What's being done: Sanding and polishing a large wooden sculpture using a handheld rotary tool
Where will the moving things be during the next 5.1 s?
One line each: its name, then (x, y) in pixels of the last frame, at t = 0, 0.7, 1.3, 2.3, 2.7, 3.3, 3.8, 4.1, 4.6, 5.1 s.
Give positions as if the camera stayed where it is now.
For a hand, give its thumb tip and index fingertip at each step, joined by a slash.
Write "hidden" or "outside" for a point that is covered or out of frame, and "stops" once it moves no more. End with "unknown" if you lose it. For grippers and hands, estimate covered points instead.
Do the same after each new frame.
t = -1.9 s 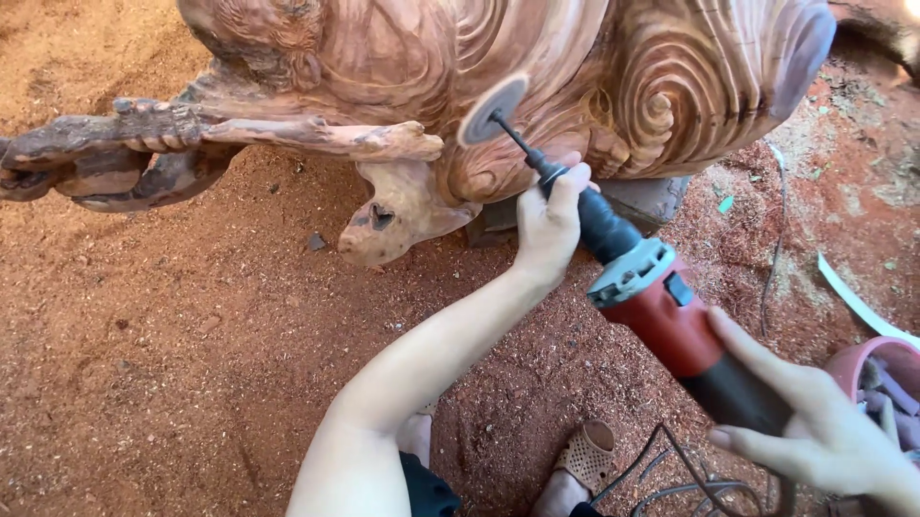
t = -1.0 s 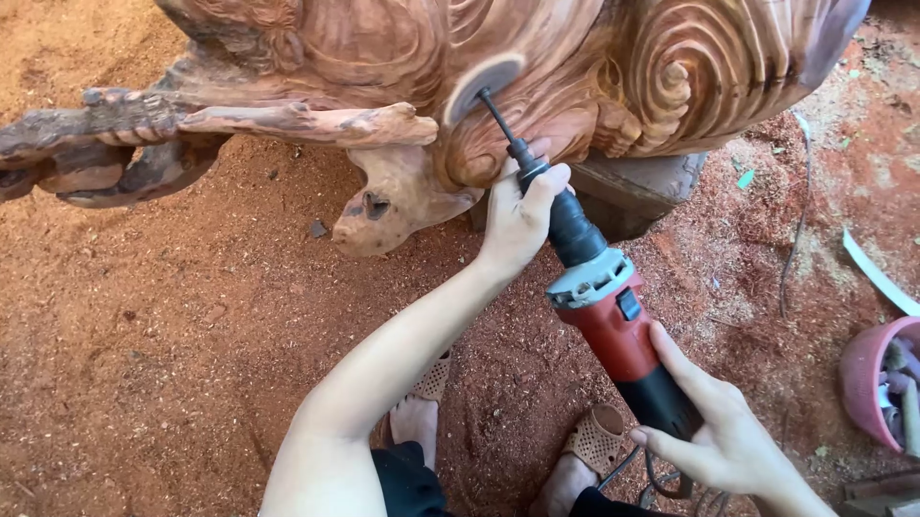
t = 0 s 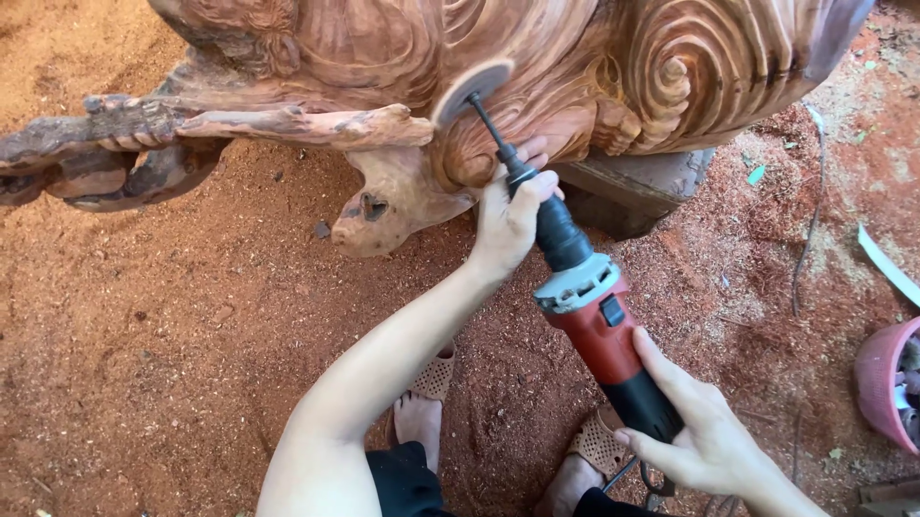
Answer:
red and black rotary tool with sanding disc: (581, 289) (619, 267) (694, 297) (801, 118) (749, 153) (720, 185) (694, 215) (694, 216) (757, 175) (777, 172)
left hand: (548, 179)/(558, 176) (601, 147)/(597, 121) (748, 165)/(728, 136) outside/(742, 21) (686, 21)/(686, 47) (661, 50)/(671, 74) (651, 89)/(653, 79) (656, 92)/(655, 91) (700, 37)/(702, 66) (691, 37)/(692, 74)
right hand: (623, 438)/(641, 334) (645, 420)/(674, 316) (680, 426)/(737, 330) (892, 286)/(874, 141) (847, 313)/(828, 185) (800, 339)/(791, 216) (753, 368)/(759, 252) (755, 364)/(757, 250) (844, 345)/(833, 212) (893, 357)/(881, 201)

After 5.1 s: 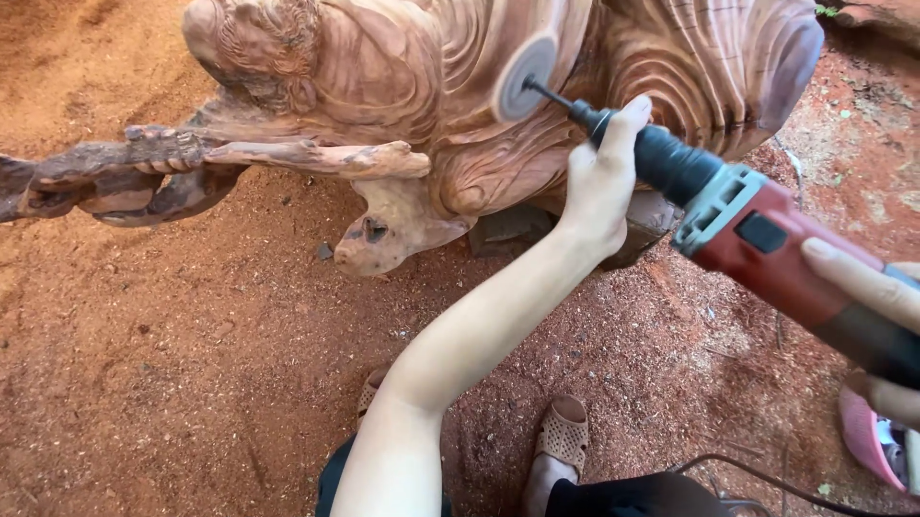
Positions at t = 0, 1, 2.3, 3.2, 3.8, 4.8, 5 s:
red and black rotary tool with sanding disc: (723, 213) (644, 276) (490, 286) (499, 281) (504, 280) (522, 258) (521, 264)
left hand: (645, 99)/(650, 128) (601, 167)/(601, 188) (479, 193)/(483, 200) (486, 192)/(482, 204) (488, 193)/(485, 204) (509, 157)/(512, 171) (511, 164)/(511, 172)
right hand: (834, 380)/(812, 240) (709, 431)/(708, 318) (526, 424)/(532, 310) (542, 407)/(535, 302) (558, 410)/(545, 300) (554, 395)/(552, 287) (553, 415)/(559, 291)

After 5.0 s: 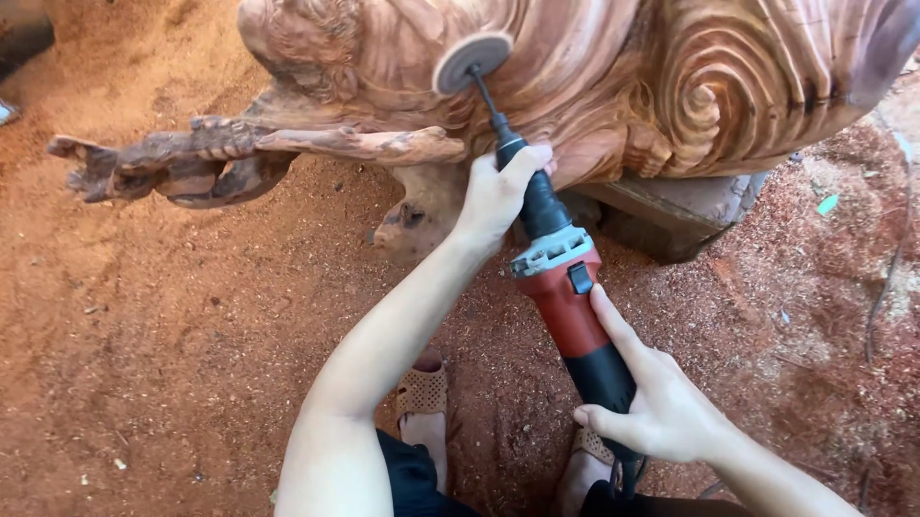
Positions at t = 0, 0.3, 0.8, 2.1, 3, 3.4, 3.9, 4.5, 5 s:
red and black rotary tool with sanding disc: (555, 256) (549, 258) (542, 259) (587, 230) (616, 210) (652, 110) (683, 109) (682, 142) (602, 205)
left hand: (547, 151)/(548, 158) (544, 147)/(546, 152) (534, 154)/(539, 162) (556, 124)/(567, 128) (570, 84)/(589, 82) outside/(583, 14) outside/(606, 1) (594, 29)/(606, 28) (549, 88)/(560, 99)
right hand: (581, 414)/(595, 285) (570, 422)/(592, 289) (561, 413)/(584, 289) (632, 393)/(631, 269) (693, 396)/(677, 262) (841, 298)/(785, 153) (913, 335)/(839, 156) (838, 331)/(803, 181) (694, 402)/(692, 261)

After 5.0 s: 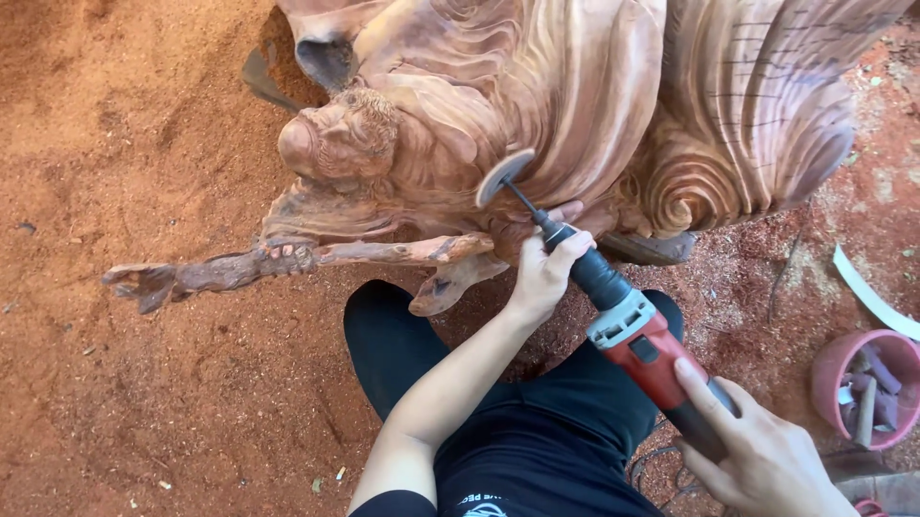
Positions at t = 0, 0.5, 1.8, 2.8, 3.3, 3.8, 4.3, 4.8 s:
red and black rotary tool with sanding disc: (624, 323) (626, 333) (599, 350) (569, 358) (568, 356) (598, 336) (657, 288) (630, 289)
left hand: (586, 237)/(591, 236) (591, 244)/(594, 221) (586, 268)/(587, 263) (559, 281)/(562, 285) (560, 280)/(562, 283) (571, 254)/(574, 254) (603, 188)/(607, 192) (585, 193)/(592, 199)
right hand: (683, 455)/(686, 364) (676, 470)/(687, 376) (621, 454)/(639, 387) (591, 459)/(604, 393) (588, 459)/(604, 393) (637, 444)/(643, 373) (750, 439)/(731, 330) (739, 466)/(708, 332)

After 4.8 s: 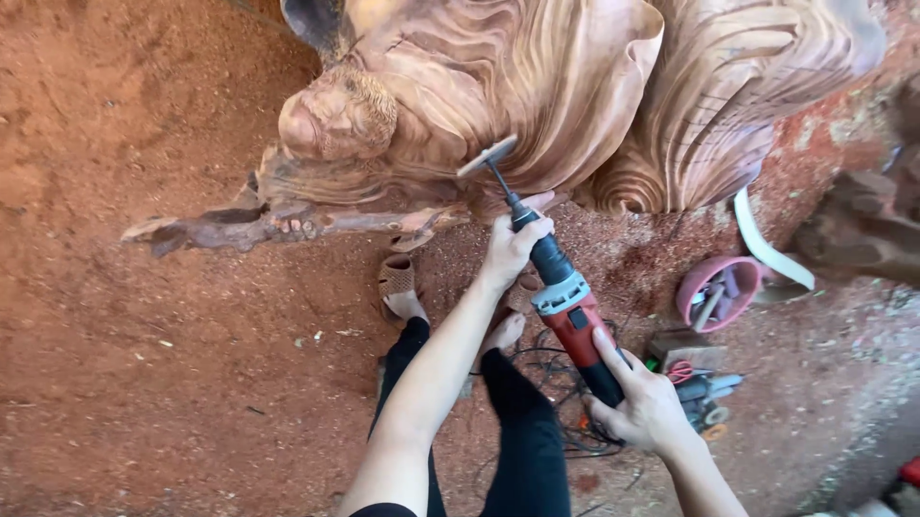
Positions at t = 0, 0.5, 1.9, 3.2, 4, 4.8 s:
red and black rotary tool with sanding disc: (562, 297) (559, 302) (563, 306) (588, 297) (639, 250) (644, 199)
left hand: (548, 222)/(552, 223) (541, 229)/(548, 208) (551, 223)/(535, 202) (566, 206)/(553, 189) (581, 175)/(581, 162) (574, 124)/(595, 138)
right hand: (593, 404)/(601, 331) (594, 407)/(599, 334) (584, 427)/(603, 339) (581, 321)/(581, 248) (641, 282)/(613, 205) (655, 238)/(607, 160)

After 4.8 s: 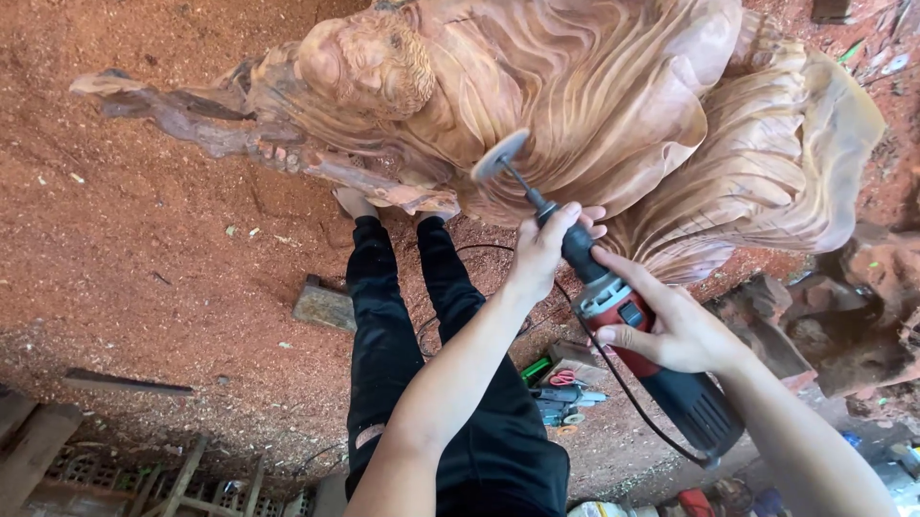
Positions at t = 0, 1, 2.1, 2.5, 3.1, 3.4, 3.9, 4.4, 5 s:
red and black rotary tool with sanding disc: (607, 299) (603, 314) (517, 326) (485, 321) (480, 320) (488, 323) (486, 321) (494, 330) (527, 335)
left hand: (583, 203)/(594, 220) (586, 219)/(593, 228) (536, 248)/(516, 218) (523, 252)/(515, 219) (520, 258)/(517, 237) (521, 262)/(510, 254) (515, 261)/(502, 257) (522, 266)/(513, 251) (552, 263)/(545, 243)
right hand: (600, 338)/(595, 250) (595, 354)/(595, 266) (510, 354)/(536, 289) (474, 345)/(512, 291) (468, 344)/(509, 292) (477, 349)/(514, 295) (474, 347)/(508, 293) (485, 355)/(519, 299) (520, 362)/(550, 300)

